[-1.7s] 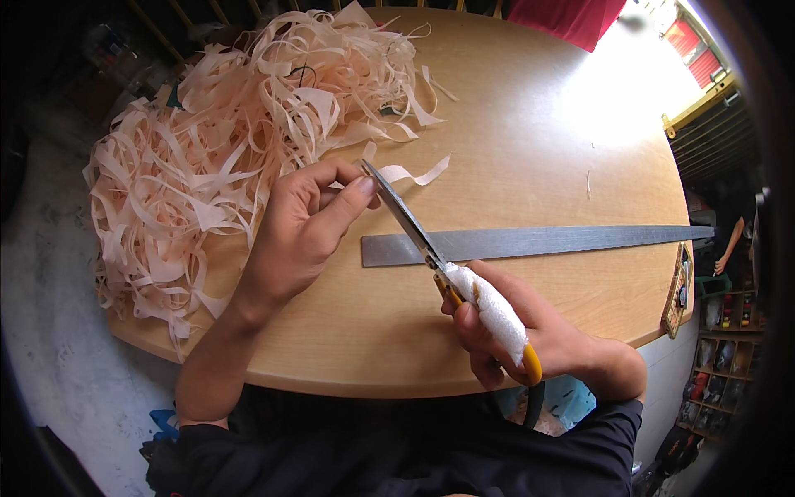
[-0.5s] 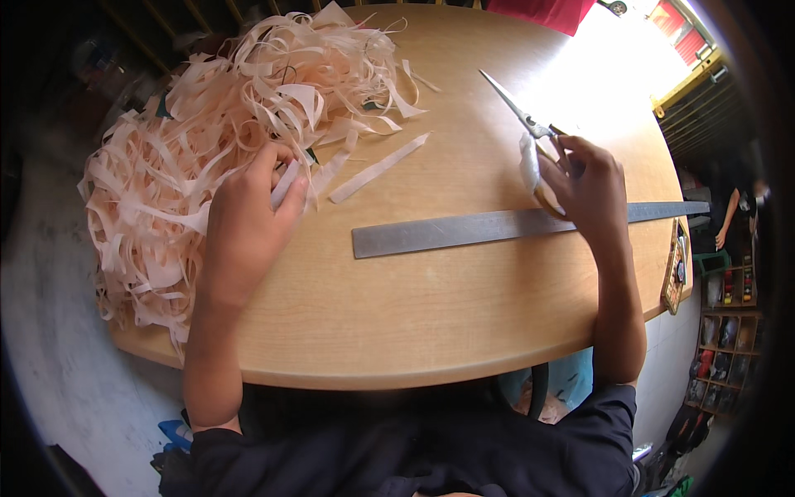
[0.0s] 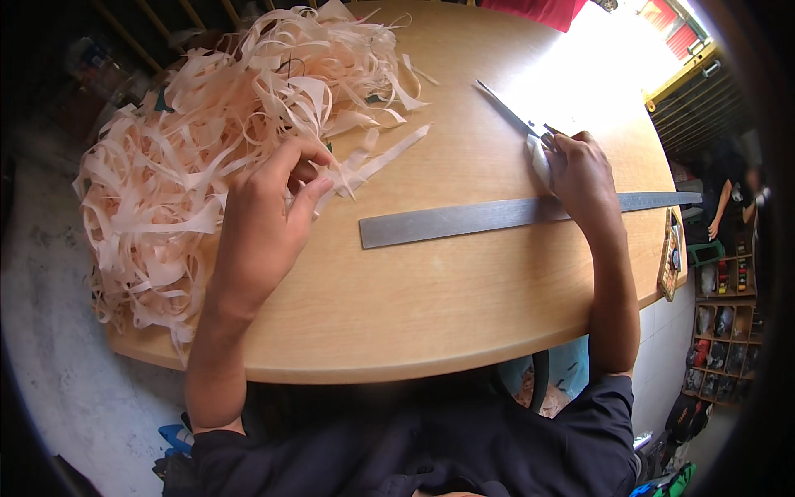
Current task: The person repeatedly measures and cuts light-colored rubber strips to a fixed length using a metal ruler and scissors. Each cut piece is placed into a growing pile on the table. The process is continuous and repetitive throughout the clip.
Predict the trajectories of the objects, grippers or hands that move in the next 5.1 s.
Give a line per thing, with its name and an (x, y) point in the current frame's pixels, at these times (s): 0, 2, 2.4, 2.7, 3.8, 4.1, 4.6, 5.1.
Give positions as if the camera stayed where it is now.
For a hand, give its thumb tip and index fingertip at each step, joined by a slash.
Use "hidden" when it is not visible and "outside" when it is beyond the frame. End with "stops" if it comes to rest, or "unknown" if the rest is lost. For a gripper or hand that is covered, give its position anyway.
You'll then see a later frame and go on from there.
narrow pale pink rubber strip: (324, 180) (390, 209) (417, 211) (410, 214) (454, 221) (441, 218) (414, 221) (418, 220)
left hand: (322, 181)/(322, 158) (383, 206)/(391, 218) (368, 218)/(364, 226) (318, 231)/(309, 238) (424, 286)/(458, 243) (422, 277)/(454, 232) (439, 277)/(456, 231) (437, 273)/(462, 227)
right hand: (550, 150)/(553, 141) (512, 243)/(523, 243) (471, 191)/(483, 188) (494, 202)/(510, 206) (486, 194)/(494, 195) (471, 213)/(476, 207) (487, 179)/(497, 185) (489, 207)/(494, 204)

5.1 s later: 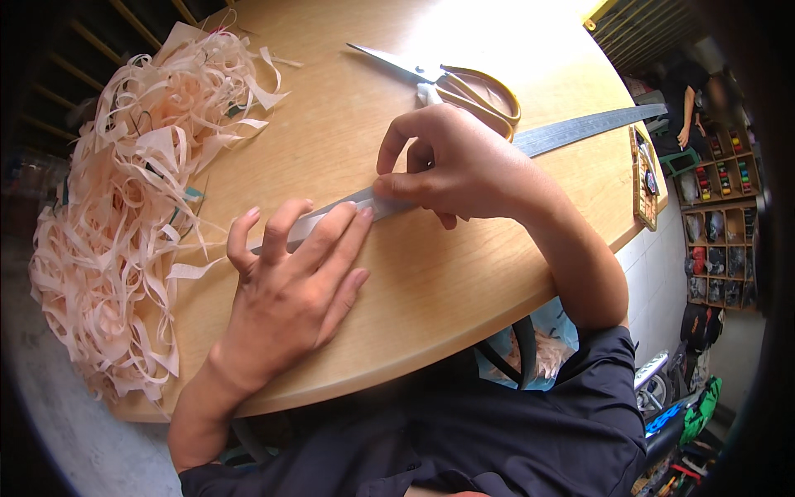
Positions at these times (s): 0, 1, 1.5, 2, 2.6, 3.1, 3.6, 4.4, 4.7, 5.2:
yellow-handled scissors with white wrapping: (434, 78) (434, 78) (434, 78) (434, 78) (437, 79) (386, 63) (320, 277) (316, 264) (367, 151) (434, 80)
narrow pale pink rubber strip: (308, 226) (314, 232) (315, 233) (318, 231) (318, 223) (268, 172) (235, 157) (245, 150) (235, 167) (240, 163)
left hand: (350, 276)/(361, 218) (243, 272)/(239, 270) (249, 262)/(237, 266) (249, 262)/(239, 266) (249, 250)/(246, 257) (224, 211)/(229, 219) (196, 195)/(208, 196) (211, 192)/(223, 195) (182, 199)/(183, 204) (229, 203)/(220, 193)
right hand: (386, 186)/(396, 178) (383, 199)/(399, 182) (385, 198)/(400, 181) (383, 197)/(400, 179) (465, 95)/(479, 86) (422, 123)/(424, 103) (356, 338)/(373, 307) (344, 315)/(367, 292) (398, 187)/(410, 151) (454, 103)/(472, 93)

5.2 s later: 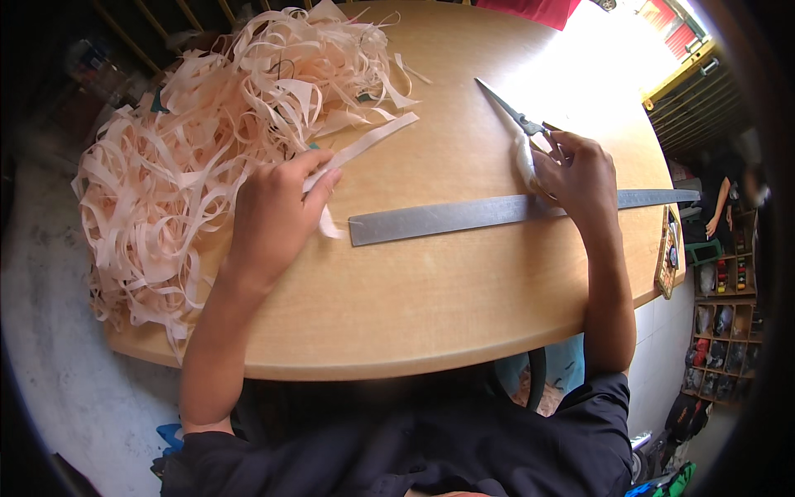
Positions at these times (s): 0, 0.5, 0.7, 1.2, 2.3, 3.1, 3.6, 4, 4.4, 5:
narrow pale pink rubber strip: (363, 143) (412, 188) (417, 204) hidden hidden hidden hidden hidden hidden hidden
wide pale pink rubber strip: hidden hidden hidden hidden hidden (358, 199) (402, 158) (553, 102) (475, 147) (486, 215)
left hand: (334, 174)/(325, 163) (372, 198)/(374, 181) (375, 211)/(379, 192) (362, 200)/(374, 177) (376, 182)/(380, 182) (251, 127)/(262, 126) (254, 140)/(253, 117) (347, 212)/(353, 183) (273, 148)/(288, 122) (403, 278)/(410, 181)
right hand: (537, 154)/(551, 149) (461, 175)/(478, 135) (439, 203)/(447, 194) (607, 354)/(596, 363) (618, 347)/(622, 359) (377, 192)/(392, 184) (468, 111)/(475, 114) (561, 73)/(566, 89) (494, 152)/(501, 149) (477, 217)/(500, 189)

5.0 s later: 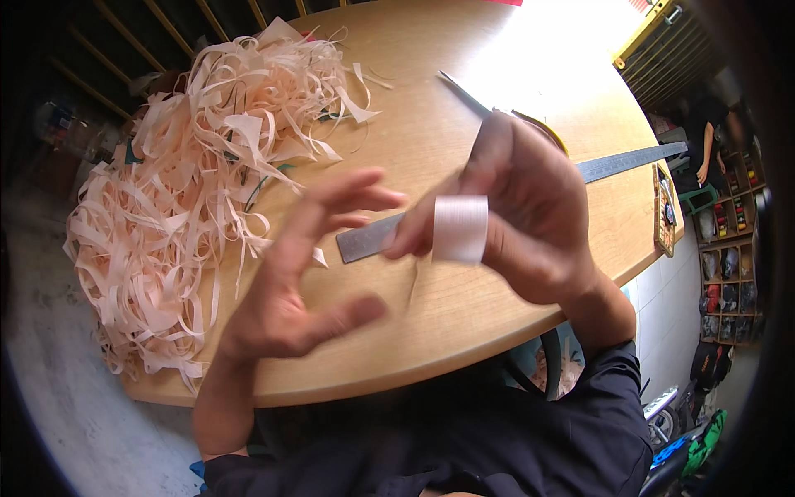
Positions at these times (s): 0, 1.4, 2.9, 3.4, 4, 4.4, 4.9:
wide pale pink rubber strip: (460, 229) (421, 220) (425, 220) (431, 219) (436, 218) (398, 232) (396, 230)
left hand: (392, 296)/(385, 195) (378, 270)/(383, 213) (422, 289)/(435, 227) (426, 282)/(441, 225) (411, 271)/(421, 218) (341, 264)/(341, 241) (328, 251)/(315, 253)
right hand: (453, 228)/(475, 191) (446, 169)/(458, 160) (461, 210)/(461, 198) (465, 180)/(473, 175) (457, 210)/(467, 191) (460, 210)/(470, 192) (464, 209)/(474, 193)

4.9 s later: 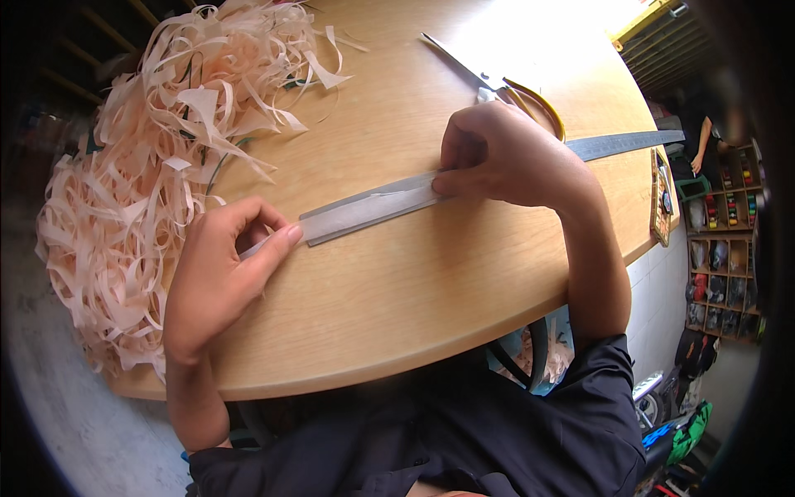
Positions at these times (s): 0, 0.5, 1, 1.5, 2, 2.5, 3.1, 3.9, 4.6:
yellow-handled scissors with white wrapping: (493, 86) (493, 86) (493, 86) (493, 86) (493, 86) (493, 86) (493, 86) (493, 86) (464, 50)
wide pale pink rubber strip: (369, 209) (369, 211) (367, 209) (365, 206) (368, 210) (370, 209) (369, 215) (363, 200) (321, 154)
left hand: (293, 233)/(281, 235) (297, 234)/(279, 240) (295, 232)/(281, 234) (293, 228)/(281, 234) (299, 231)/(293, 257) (304, 231)/(290, 262) (302, 238)/(286, 267) (300, 226)/(288, 257) (282, 184)/(290, 219)
right hand: (447, 184)/(458, 167) (448, 183)/(461, 168) (446, 184)/(461, 168) (446, 183)/(459, 169) (446, 182)/(463, 167) (445, 181)/(462, 166) (448, 189)/(460, 171) (473, 131)/(487, 128) (495, 93)/(512, 84)

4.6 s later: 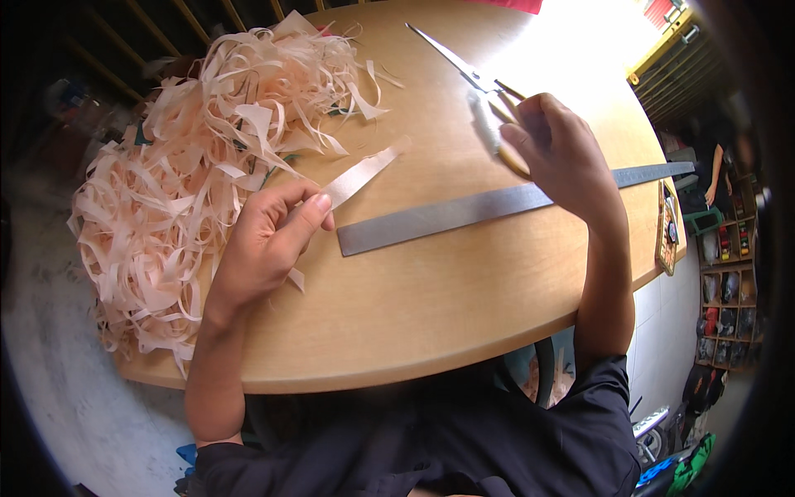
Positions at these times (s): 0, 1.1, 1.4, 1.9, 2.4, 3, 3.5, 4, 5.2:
yellow-handled scissors with white wrapping: (487, 91) (391, 237) (391, 235) (402, 230) (488, 117) (476, 135) stops
wide pale pink rubber strip: (360, 176) (325, 155) (326, 155) (337, 181) (337, 181) (353, 199) hidden hidden hidden
pale pink rubber strip with angled end: hidden hidden hidden (288, 266) (303, 255) (316, 218) (295, 203) (320, 193) (381, 213)
left hand: (325, 198)/(328, 230) (289, 170)/(301, 199) (291, 168)/(304, 200) (296, 174)/(304, 205) (302, 199)/(301, 174) (320, 223)/(333, 200) (315, 209)/(317, 176) (318, 195)/(327, 202) (343, 236)/(343, 235)
right hand: (512, 131)/(528, 123) (394, 287)/(400, 285) (396, 285)/(400, 284) (414, 277)/(427, 260) (492, 141)/(512, 126) (475, 146)/(487, 140) (572, 142)/(565, 144) (571, 383)/(574, 388) (414, 190)/(424, 186)

